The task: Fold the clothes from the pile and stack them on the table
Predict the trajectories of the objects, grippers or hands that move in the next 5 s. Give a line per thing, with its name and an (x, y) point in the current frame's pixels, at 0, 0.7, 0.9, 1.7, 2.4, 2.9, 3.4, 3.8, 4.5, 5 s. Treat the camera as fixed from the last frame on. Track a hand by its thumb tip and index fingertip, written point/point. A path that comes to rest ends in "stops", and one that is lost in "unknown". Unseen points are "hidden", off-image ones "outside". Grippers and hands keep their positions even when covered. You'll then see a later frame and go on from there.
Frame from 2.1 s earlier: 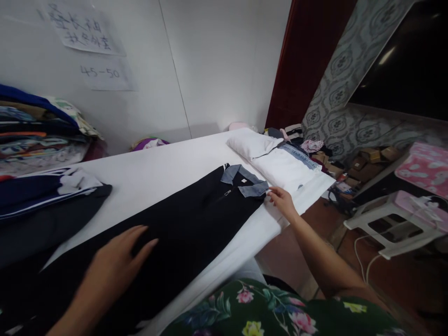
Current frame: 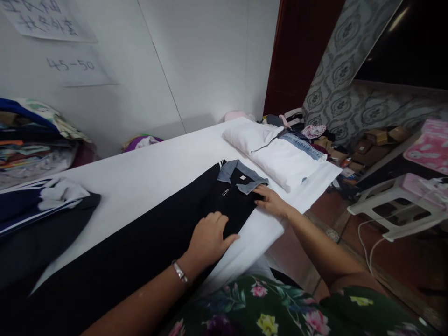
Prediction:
black shirt with grey collar and white stripes: (158, 245) (155, 251) (152, 254) (140, 272) stops
left hand: (233, 230)/(225, 223) (225, 243)/(217, 250) (225, 245)/(220, 251) (207, 244)/(207, 225) (196, 232)/(189, 218) stops
right hand: (256, 200)/(247, 191) (259, 197)/(251, 194) (260, 192)/(254, 194) (240, 204)/(239, 191) (212, 169)/(211, 163) (218, 167)/(217, 164) (203, 183)/(204, 174) (222, 183)/(223, 172) (231, 193)/(232, 181) (246, 186)/(250, 177)

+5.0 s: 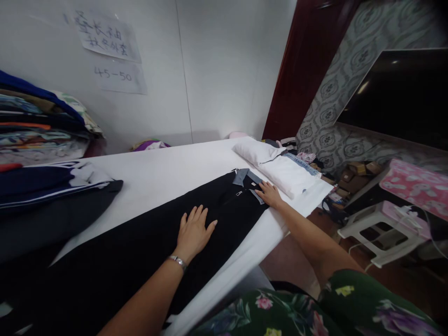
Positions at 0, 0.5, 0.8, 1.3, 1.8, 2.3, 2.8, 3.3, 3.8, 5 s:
left hand: (214, 221)/(207, 209) (215, 222)/(208, 210) (208, 213)/(201, 205) (176, 202)/(173, 202) (175, 201)/(173, 206) (174, 204)/(171, 208) (168, 204)/(170, 205) (169, 205)/(167, 203) (170, 204)/(167, 204) (197, 279)/(195, 270)
right hand: (256, 190)/(258, 184) (218, 215)/(216, 202) unknown

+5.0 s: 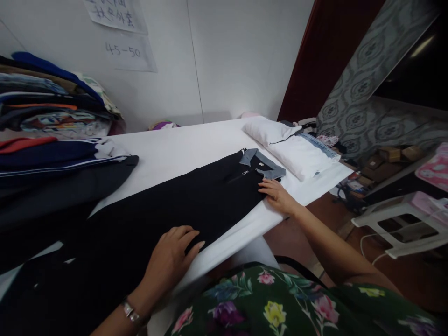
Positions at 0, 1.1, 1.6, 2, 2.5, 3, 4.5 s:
left hand: (199, 242)/(199, 235) (191, 233)/(194, 236) (189, 250)/(194, 237) (182, 264)/(181, 240) (181, 263)/(178, 239) (142, 270)/(136, 254) (85, 233)/(78, 218)
right hand: (268, 196)/(257, 192) (258, 200)/(250, 192) (273, 187)/(261, 182) (272, 188)/(259, 182) (258, 188)/(255, 179) (215, 209)/(204, 195) (192, 229)/(183, 216)

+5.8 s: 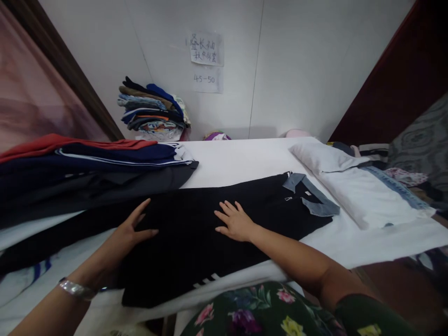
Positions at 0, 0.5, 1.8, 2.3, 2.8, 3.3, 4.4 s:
black shirt with grey collar and white stripes: (221, 229) (230, 229) (286, 213) (283, 211) (286, 204) (283, 204) (282, 204)
left hand: (160, 226)/(150, 198) (173, 213)/(164, 183) (286, 179)/(279, 175) (272, 215)/(273, 205) (269, 209)/(267, 197) (275, 209)/(270, 196) (276, 215)/(273, 201)
right hand: (215, 230)/(214, 212) (210, 231)/(206, 207) (311, 186)/(299, 192) (294, 188)/(293, 179) (305, 180)/(300, 172) (307, 185)/(305, 182) (291, 188)/(292, 179)

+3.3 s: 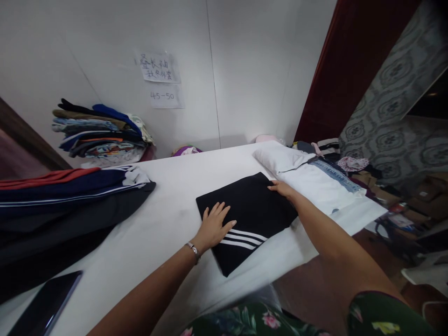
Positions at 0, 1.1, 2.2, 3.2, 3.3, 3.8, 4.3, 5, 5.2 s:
left hand: (234, 220)/(231, 207) (237, 227)/(235, 211) (222, 204)/(217, 196) (222, 202)/(217, 195) (220, 200)/(215, 196) (238, 257)/(242, 241) (233, 253)/(242, 240) (237, 263)/(243, 242) (240, 266)/(244, 242)
right hand: (266, 189)/(265, 186) (253, 194)/(255, 185) (245, 183)/(249, 177) (261, 205)/(263, 195) (261, 205)/(263, 195) (262, 203)/(264, 193) (292, 229)/(280, 209) (293, 224)/(276, 204) (260, 218)/(247, 202)

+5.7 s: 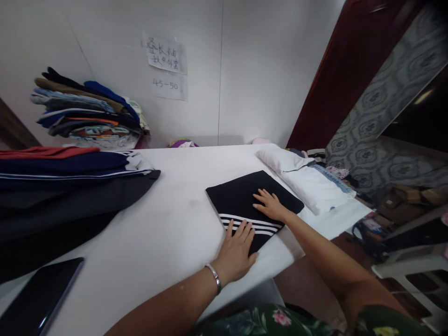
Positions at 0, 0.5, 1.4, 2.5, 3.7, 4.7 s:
black shirt with grey collar and white stripes: (252, 204) (252, 204) (252, 204) (252, 204) (255, 208) (232, 217)
left hand: (259, 253)/(257, 231) (256, 253)/(256, 231) (254, 251)/(256, 231) (253, 244)/(251, 250) (226, 196)/(223, 196) (215, 196)/(206, 190)
right hand: (254, 205)/(252, 195) (242, 185)/(244, 178) (269, 185)/(272, 179) (281, 230)/(267, 223) (286, 197)/(287, 190) (246, 192)/(251, 185)

